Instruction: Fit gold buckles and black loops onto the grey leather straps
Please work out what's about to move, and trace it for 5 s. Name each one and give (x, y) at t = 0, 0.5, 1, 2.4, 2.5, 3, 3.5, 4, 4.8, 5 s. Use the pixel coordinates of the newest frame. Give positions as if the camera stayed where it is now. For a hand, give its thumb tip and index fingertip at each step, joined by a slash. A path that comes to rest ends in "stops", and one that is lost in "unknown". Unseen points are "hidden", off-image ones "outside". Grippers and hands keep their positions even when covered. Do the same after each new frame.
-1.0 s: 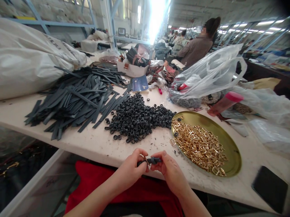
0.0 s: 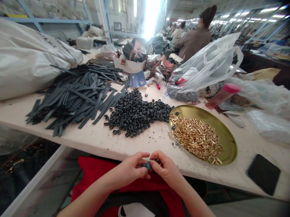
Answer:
grey leather strap: (146, 166) (147, 171) (147, 176) (139, 142) (139, 142) (142, 141) stops
gold buckle: (156, 161) hidden hidden hidden hidden hidden hidden (161, 143) stops
grey leather strap: hidden hidden hidden (109, 97) (109, 97) (111, 102) (131, 161) (128, 146) (143, 170) (136, 167)
black loop: hidden hidden hidden hidden hidden hidden hidden (151, 127) (157, 144) (153, 145)
left hand: (150, 172)/(152, 159) (148, 178)/(154, 171) (146, 183)/(156, 172) (108, 107)/(106, 107) (105, 107)/(103, 106) (105, 119)/(110, 117) (139, 154)/(141, 149) (135, 143)/(138, 141) (142, 162)/(145, 164) (144, 159)/(145, 146)
right hand: (151, 162)/(151, 160) (151, 169)/(150, 171) (150, 175)/(149, 177) (153, 141)/(152, 141) (153, 141)/(152, 140) (163, 137)/(161, 133) (149, 126)/(149, 128) (151, 125)/(152, 127) (158, 140)/(155, 139) (156, 144)/(154, 141)

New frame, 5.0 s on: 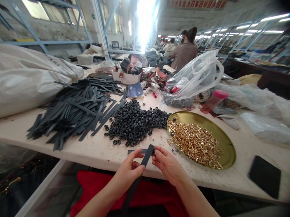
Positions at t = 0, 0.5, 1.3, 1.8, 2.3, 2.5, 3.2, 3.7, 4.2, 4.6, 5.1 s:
grey leather strap: (138, 175) (141, 156) (148, 158) (155, 153) (151, 154) (151, 156) (146, 152) (144, 151) (147, 152) (149, 158) (150, 168)
gold buckle: hidden hidden hidden hidden hidden (170, 139) (157, 144) (147, 147) (146, 152) (146, 159) (146, 168)
left hand: (145, 167)/(146, 155) (143, 158)/(144, 163) (148, 162)/(146, 169) (151, 154)/(153, 151) (149, 157)/(151, 161) (150, 159)/(152, 163) (148, 153)/(148, 160) (148, 152)/(146, 158) (149, 155)/(149, 160) (150, 161)/(147, 166) (150, 170)/(146, 174)
right hand: (156, 151)/(154, 149) (153, 150)/(154, 150) (155, 156)/(152, 154) (154, 156)/(152, 149) (172, 139)/(172, 139) (170, 140)/(171, 140) (156, 146)/(158, 144) (150, 147)/(151, 145) (149, 152)/(148, 152) (150, 157)/(148, 160) (149, 172)/(149, 166)

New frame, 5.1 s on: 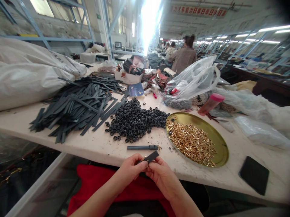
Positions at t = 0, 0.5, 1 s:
grey leather strap: (149, 159) (145, 154) (138, 141)
gold buckle: (145, 160) (142, 152) hidden
left hand: (148, 161)/(144, 166) (146, 157)/(141, 159) (140, 140)/(139, 145)
right hand: (147, 163)/(147, 158) (146, 157)/(147, 158) (149, 129)/(150, 129)

